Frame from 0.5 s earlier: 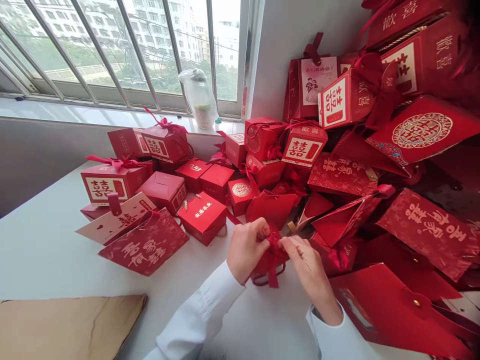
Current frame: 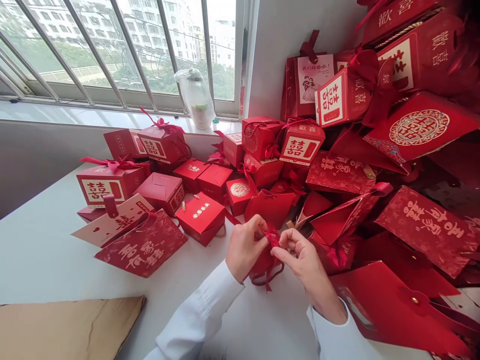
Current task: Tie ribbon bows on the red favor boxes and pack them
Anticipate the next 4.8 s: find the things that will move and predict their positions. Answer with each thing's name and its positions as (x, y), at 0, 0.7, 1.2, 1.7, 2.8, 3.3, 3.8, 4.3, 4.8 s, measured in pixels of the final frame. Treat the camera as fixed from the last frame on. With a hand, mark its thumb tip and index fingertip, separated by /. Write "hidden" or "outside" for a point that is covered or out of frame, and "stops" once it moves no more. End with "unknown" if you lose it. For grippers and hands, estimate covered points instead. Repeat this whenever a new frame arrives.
left hand: (267, 239)/(267, 237) (265, 236)/(257, 239) (270, 235)/(266, 236) (257, 232)/(265, 224) (265, 239)/(265, 232) (263, 238)/(262, 226) (270, 242)/(271, 236) (266, 239)/(269, 229) (264, 240)/(267, 233)
right hand: (272, 247)/(282, 247) (275, 239)/(274, 226) (271, 240)/(265, 231) (269, 240)/(267, 245) (264, 241)/(267, 246) (262, 240)/(266, 242) (265, 241)/(269, 245) (270, 238)/(270, 241) (271, 235)/(273, 242)

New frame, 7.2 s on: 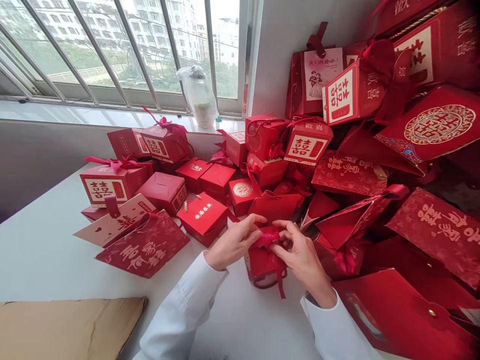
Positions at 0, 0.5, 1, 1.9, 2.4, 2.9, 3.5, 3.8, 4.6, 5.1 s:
left hand: (263, 231)/(268, 224) (260, 236)/(277, 235) (251, 244)/(271, 231) (263, 244)/(268, 226) (262, 244)/(264, 226) (269, 246)/(270, 229) (265, 243)/(274, 228) (270, 244)/(272, 228) (273, 250)/(275, 232) (277, 240)/(276, 233)
right hand: (273, 243)/(270, 226) (272, 243)/(269, 230) (270, 242)/(267, 234) (273, 242)/(270, 238) (281, 240)/(277, 245) (282, 237)/(277, 242) (280, 234)/(282, 245) (280, 236)/(278, 237) (283, 230)/(284, 239) (288, 232)/(288, 230)

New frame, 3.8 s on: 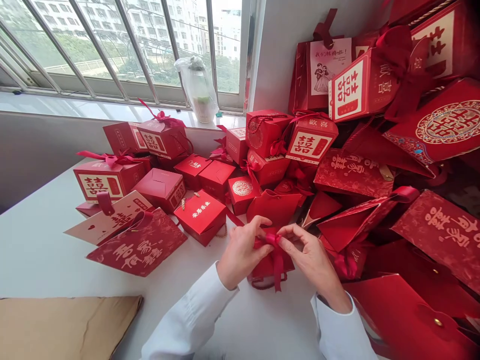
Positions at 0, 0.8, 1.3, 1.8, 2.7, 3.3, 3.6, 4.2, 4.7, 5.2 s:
left hand: (269, 246)/(272, 229) (272, 252)/(274, 233) (277, 242)/(276, 235) (271, 237)/(273, 230) (261, 239)/(277, 232) (261, 234)/(270, 222) (262, 231)/(265, 224) (265, 243)/(269, 230) (265, 243)/(263, 230) (262, 239)/(262, 230)
right hand: (280, 238)/(277, 238) (283, 232)/(284, 241) (288, 234)/(288, 231) (278, 246)/(281, 237) (273, 242)/(269, 224) (270, 239)/(274, 246) (268, 240)/(275, 248) (270, 244)/(274, 249) (271, 244)/(274, 249) (276, 243)/(277, 246)

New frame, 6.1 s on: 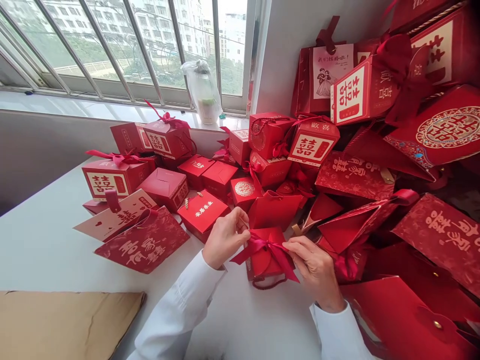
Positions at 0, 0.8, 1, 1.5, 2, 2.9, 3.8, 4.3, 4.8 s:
left hand: (245, 233)/(249, 227) (255, 266)/(240, 273) (245, 267)/(248, 278) (242, 271)/(250, 278) (230, 280)/(246, 285) (262, 253)/(271, 259) (254, 250)/(267, 258) (255, 251)/(267, 259) (257, 266)/(269, 269)
right hand: (290, 249)/(279, 249) (280, 239)/(282, 244) (282, 239)/(282, 239) (284, 236)/(285, 228) (286, 235)/(285, 228) (283, 230)/(283, 222) (294, 234)/(288, 235) (287, 237)/(279, 240) (289, 240)/(286, 239)

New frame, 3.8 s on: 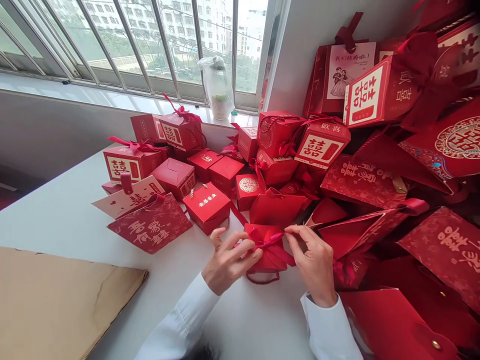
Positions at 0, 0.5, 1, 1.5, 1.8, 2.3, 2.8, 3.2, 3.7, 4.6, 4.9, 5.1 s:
left hand: (250, 243)/(262, 252) (250, 244)/(262, 253) (251, 258)/(263, 262) (257, 233)/(256, 234) (248, 231)/(249, 224) (248, 232)/(247, 227) (249, 233)/(247, 223) (271, 243)/(273, 245) (266, 245)/(266, 243) (260, 222)/(256, 208) stops
right hand: (292, 233)/(285, 233) (284, 235)/(276, 237) (286, 238)/(283, 237) (287, 241)/(282, 242) (289, 245)/(285, 246) (290, 245)/(288, 246) (288, 240)/(290, 234) (279, 232)/(281, 229) (281, 229)/(280, 221) (277, 230)/(285, 216) (276, 234)/(284, 220) (274, 233)/(281, 219)

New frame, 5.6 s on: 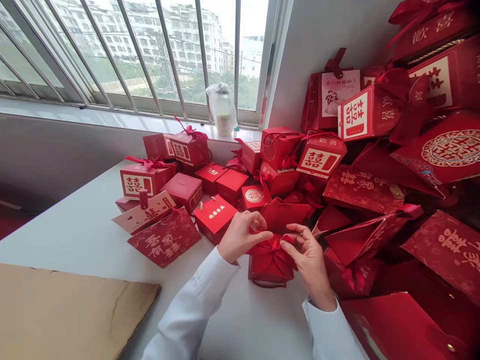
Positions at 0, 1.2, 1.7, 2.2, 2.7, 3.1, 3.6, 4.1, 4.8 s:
left hand: (275, 234)/(267, 234) (265, 238)/(254, 242) (267, 228)/(267, 233) (268, 227)/(266, 234) (267, 224)/(265, 232) (274, 251)/(270, 233) (280, 249)/(272, 226) (274, 250)/(270, 228) (277, 245)/(270, 225)

